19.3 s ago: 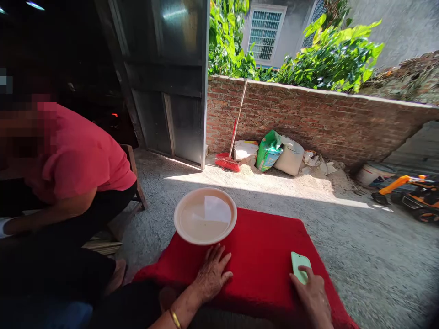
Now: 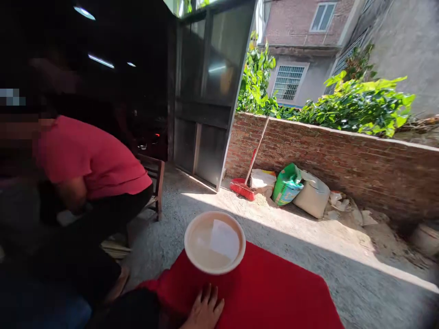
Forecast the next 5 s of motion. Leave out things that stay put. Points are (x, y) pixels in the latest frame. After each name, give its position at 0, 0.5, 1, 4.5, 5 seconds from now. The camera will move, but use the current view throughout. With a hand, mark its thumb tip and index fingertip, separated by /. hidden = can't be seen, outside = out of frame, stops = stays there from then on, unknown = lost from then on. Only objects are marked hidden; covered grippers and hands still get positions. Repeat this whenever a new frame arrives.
left hand: (217, 316)/(223, 297) outside/(228, 294) (234, 324)/(233, 293) unknown

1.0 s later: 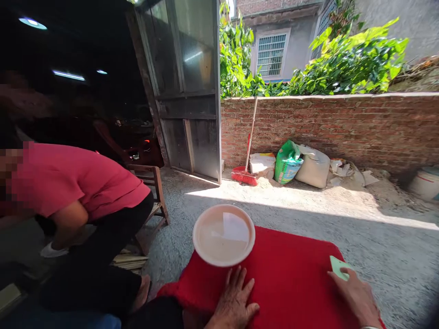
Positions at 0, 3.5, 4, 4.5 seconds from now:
light green scrub brush: (342, 270) hidden hidden (294, 296)

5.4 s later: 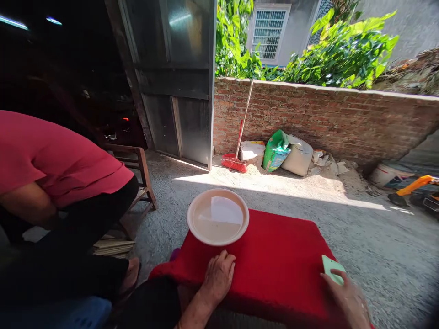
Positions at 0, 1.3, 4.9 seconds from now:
light green scrub brush: (333, 271) (307, 277) hidden
left hand: (229, 263)/(235, 263) (225, 262)/(230, 262) (213, 256)/(214, 257)
right hand: (324, 269)/(324, 272) (306, 285)/(305, 280) unknown

